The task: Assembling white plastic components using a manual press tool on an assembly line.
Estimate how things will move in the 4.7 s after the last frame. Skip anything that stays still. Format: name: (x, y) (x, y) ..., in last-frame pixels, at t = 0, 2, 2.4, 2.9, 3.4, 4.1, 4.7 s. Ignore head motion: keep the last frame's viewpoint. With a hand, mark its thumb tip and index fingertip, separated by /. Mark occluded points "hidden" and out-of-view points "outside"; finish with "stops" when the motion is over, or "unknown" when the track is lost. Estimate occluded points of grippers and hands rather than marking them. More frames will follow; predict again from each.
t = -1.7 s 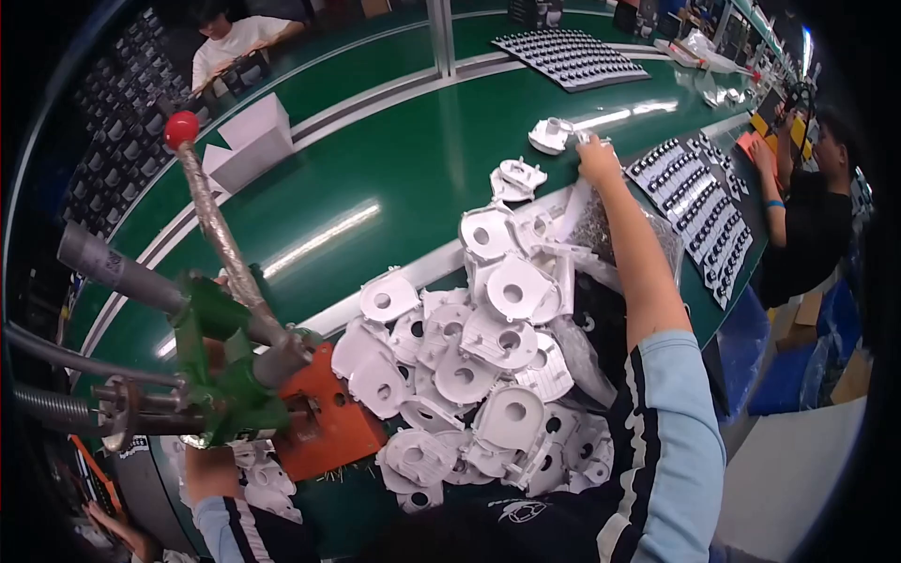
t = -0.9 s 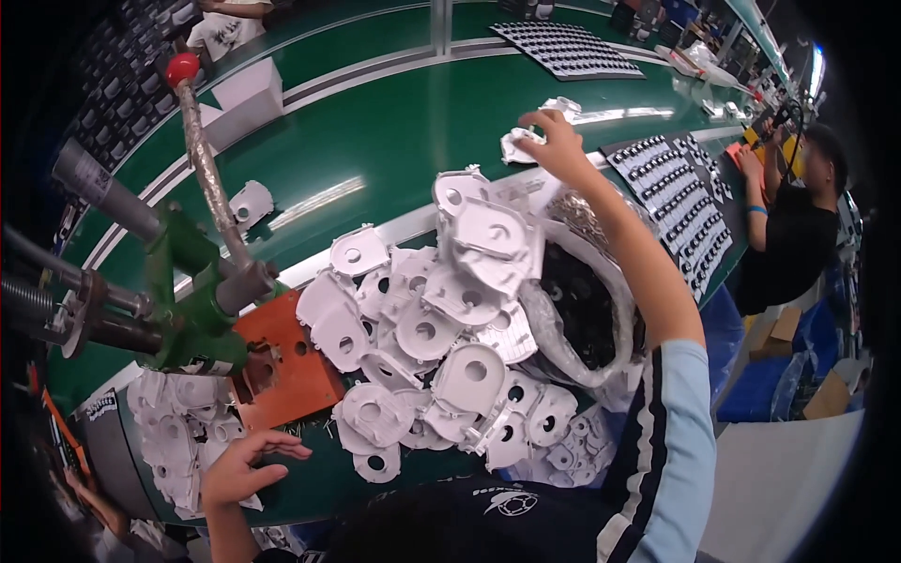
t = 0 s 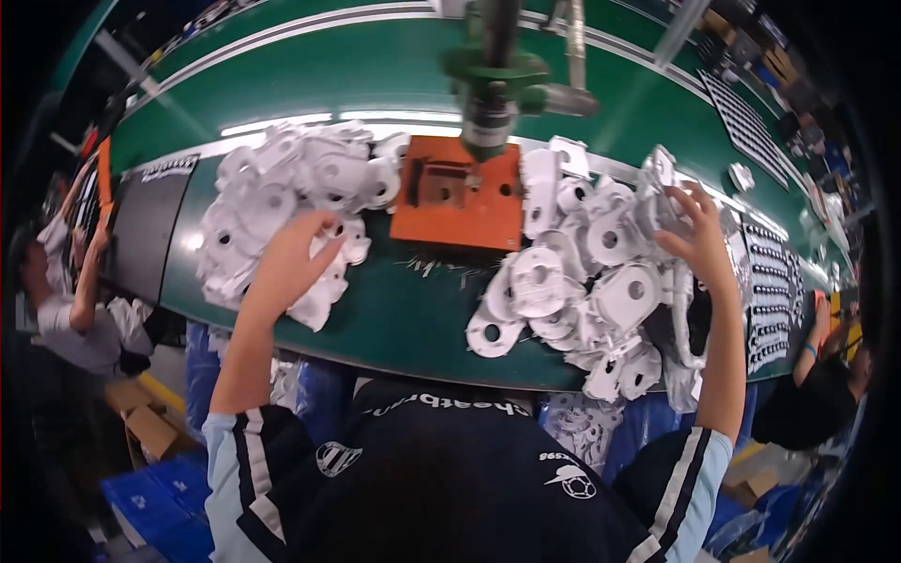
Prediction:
small black round cap: hidden hidden hidden hidden (681, 259) (455, 184) (445, 186)
left hand: (342, 250)/(335, 222) (424, 208)/(429, 196) (447, 201)/(441, 193) (460, 226)/(441, 200) (468, 246)/(446, 198) stops
right hand: (665, 236)/(671, 188) (685, 304)/(688, 300) (688, 322)/(690, 314) (689, 315)/(692, 305) (692, 260)/(689, 252) (485, 182)/(487, 168) (630, 14)/(610, 15)

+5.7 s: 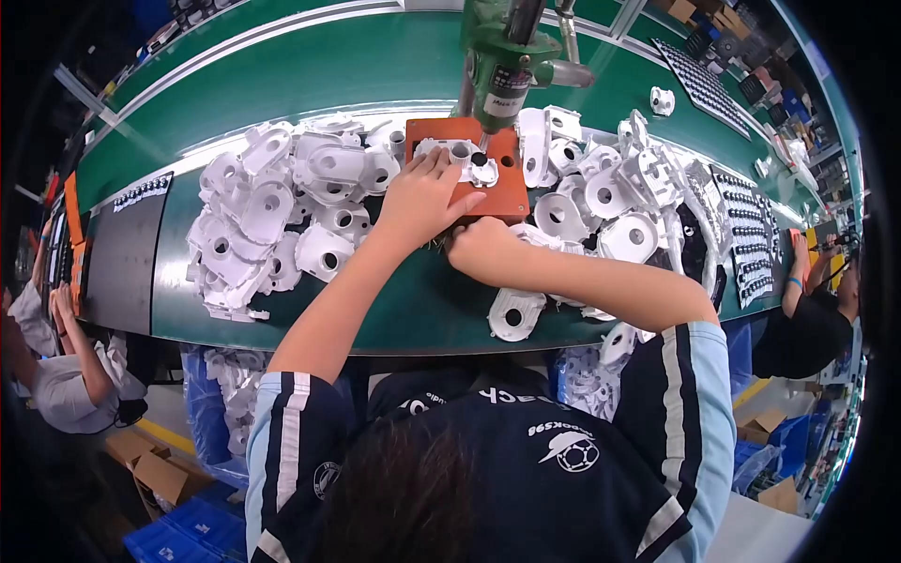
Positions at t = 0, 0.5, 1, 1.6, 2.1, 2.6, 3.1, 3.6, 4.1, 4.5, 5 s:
metal press lever with red knob: (569, 35) (569, 35) (569, 35) (569, 35) (542, 26) (604, 152) (575, 26) (573, 33) stops
white plastic housing: (460, 160) (456, 160) (457, 159) (452, 159) (438, 163) (460, 156) (458, 158) (387, 77) (581, 102) stops
white plastic housing: hidden hidden hidden hidden hidden hidden hidden hidden (325, 166) (428, 252) (448, 246)
white plastic cover: hidden hidden hidden hidden (527, 144) (527, 144) (527, 144) (530, 140) (592, 141) (476, 235) (471, 252)
left hand: (478, 195)/(454, 164) (470, 195)/(451, 166) (469, 195)/(448, 170) (464, 196)/(443, 169) (460, 198)/(441, 176) (464, 189)/(442, 158) (444, 159)/(444, 129) (386, 74)/(371, 54) (309, 168)/(321, 144) (421, 229)/(421, 202) (445, 227)/(440, 220)
right hand: (467, 253)/(468, 250) (494, 153)/(495, 156) (493, 155)/(499, 160) (505, 133)/(521, 135) outside (583, 348)/(606, 303) outside (518, 129)/(530, 111) (601, 148)/(605, 130) (504, 258)/(489, 226) (460, 294)/(466, 245)

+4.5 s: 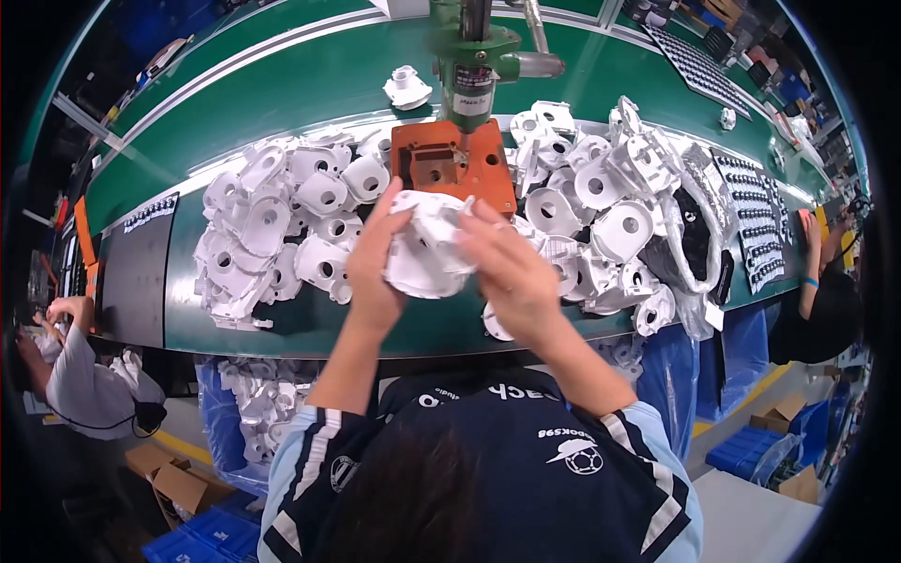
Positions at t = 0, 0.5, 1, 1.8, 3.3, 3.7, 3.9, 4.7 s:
white plastic housing: (417, 253) (437, 247) (446, 247) (493, 217) (446, 164) stops
white plastic cover: (442, 232) (450, 250) (464, 250) (532, 218) hidden hidden hidden hidden
small black round cap: hidden hidden hidden hidden (700, 205) (471, 161) stops
left hand: (409, 232)/(407, 206) (433, 229)/(430, 223) (436, 236)/(431, 224) (483, 251)/(470, 222) (456, 223)/(440, 179) stops
right hand: (489, 255)/(468, 224) (451, 293)/(452, 245) (471, 284)/(472, 234) (521, 280)/(520, 238) (701, 204)/(698, 201) (471, 153)/(476, 150) (474, 150)/(480, 151) (471, 245)/(477, 237)

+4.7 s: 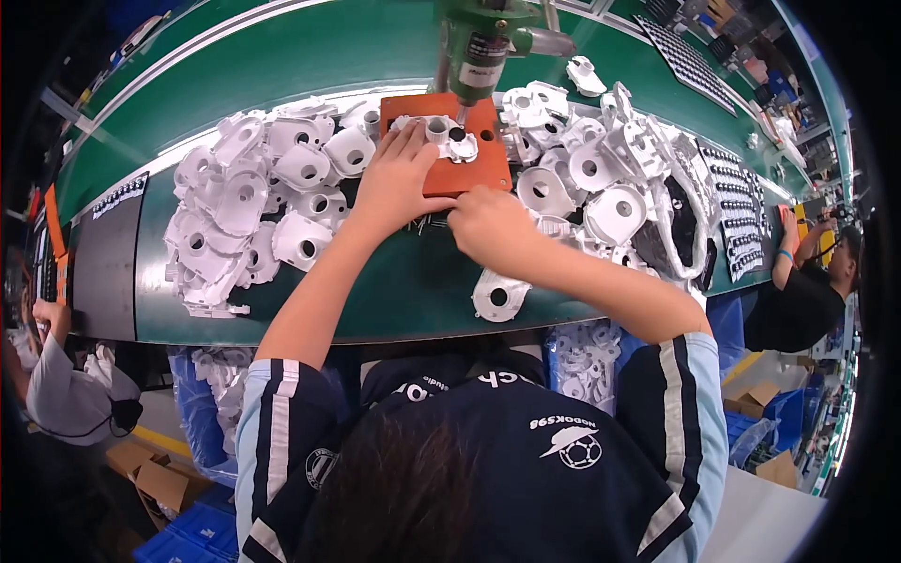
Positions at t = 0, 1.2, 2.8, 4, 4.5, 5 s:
metal press lever with red knob: (550, 15) (550, 15) (550, 15) (550, 15) (539, 3) (576, 104)
white plastic housing: (438, 138) (439, 138) (438, 138) (437, 137) (430, 139) (414, 145)
left hand: (445, 198)/(428, 150) (450, 196)/(432, 145) (452, 199)/(429, 151) (449, 199)/(434, 149) (448, 200)/(427, 154) (434, 207)/(408, 164)
right hand: (460, 224)/(466, 215) (461, 228)/(455, 219) (467, 129)/(469, 119) (461, 176)/(466, 127) outside (501, 289)/(537, 262)

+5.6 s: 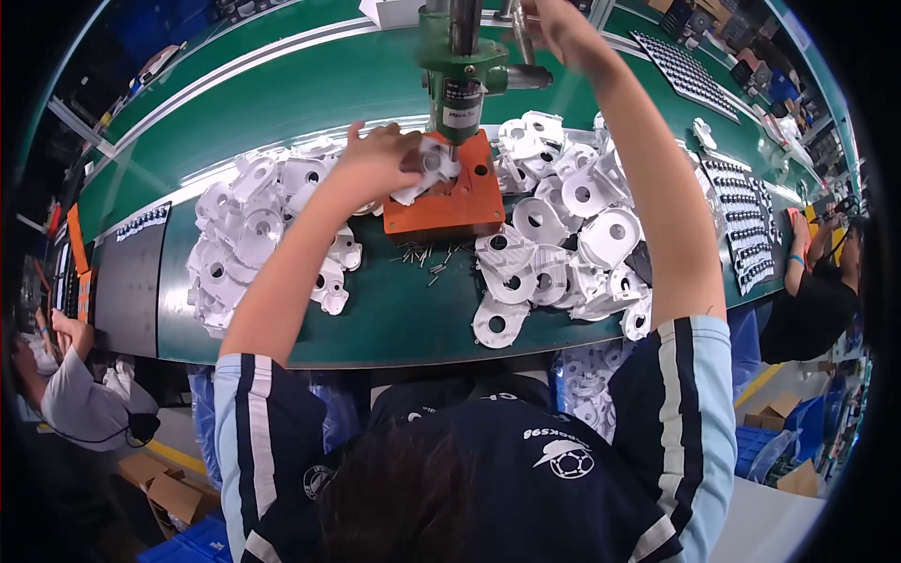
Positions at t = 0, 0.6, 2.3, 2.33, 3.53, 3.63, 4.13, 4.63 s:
white plastic housing: (428, 169) (560, 95) stops
white plastic housing: hidden (324, 202) (462, 277) (463, 277) (440, 171) stops
white plastic cover: hidden (516, 156) (472, 288) (471, 288) hidden hidden hidden hidden
small black round cap: hidden hidden hidden hidden hidden hidden (702, 240) (456, 168)
left hand: (417, 173)/(411, 145) (349, 226)/(334, 197) (440, 253)/(449, 266) (444, 255)/(451, 268) (421, 193)/(419, 184) (421, 197)/(419, 187) (452, 232)/(429, 187) (452, 231)/(428, 188)
right hand: outside/(510, 3) (529, 168)/(529, 158) (476, 280)/(477, 230) (470, 284)/(473, 233) (674, 250)/(677, 247) (676, 251)/(680, 244) (694, 237)/(697, 233) (464, 170)/(465, 161)

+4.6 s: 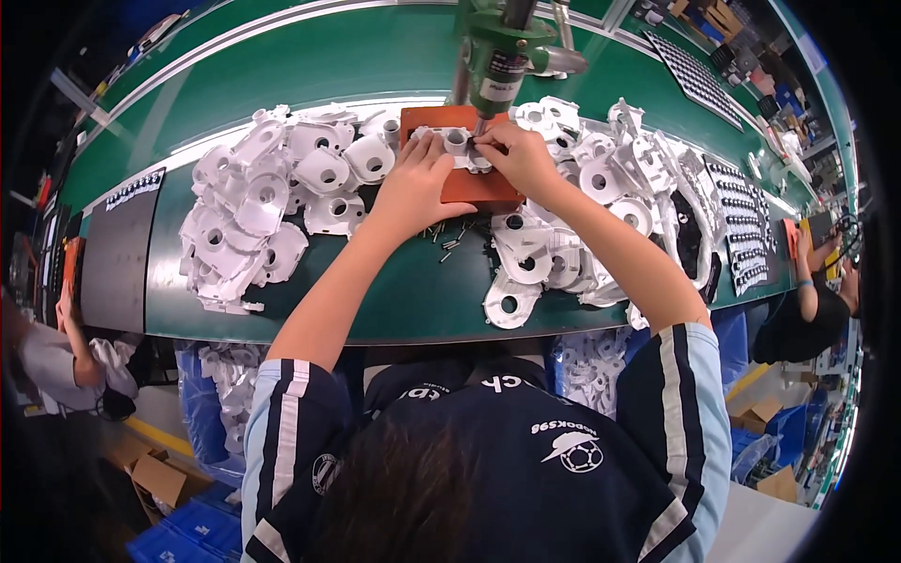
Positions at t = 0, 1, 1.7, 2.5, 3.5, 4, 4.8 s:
metal press lever with red knob: (563, 25) (563, 25) (563, 25) (563, 25) (563, 25) (553, 24) (626, 56)
small metal pin: hidden hidden (493, 137) (473, 139) hidden hidden hidden
left hand: (465, 207)/(444, 161) (464, 206)/(440, 161) (462, 205)/(439, 162) (466, 206)/(443, 161) (464, 208)/(443, 162) (462, 208)/(439, 163) (457, 164)/(440, 123)
right hand: (482, 146)/(482, 137) (445, 243)/(442, 233) (494, 142)/(496, 134) (478, 142)/(477, 134) (480, 182)/(473, 142) outside (695, 40)/(656, 73)

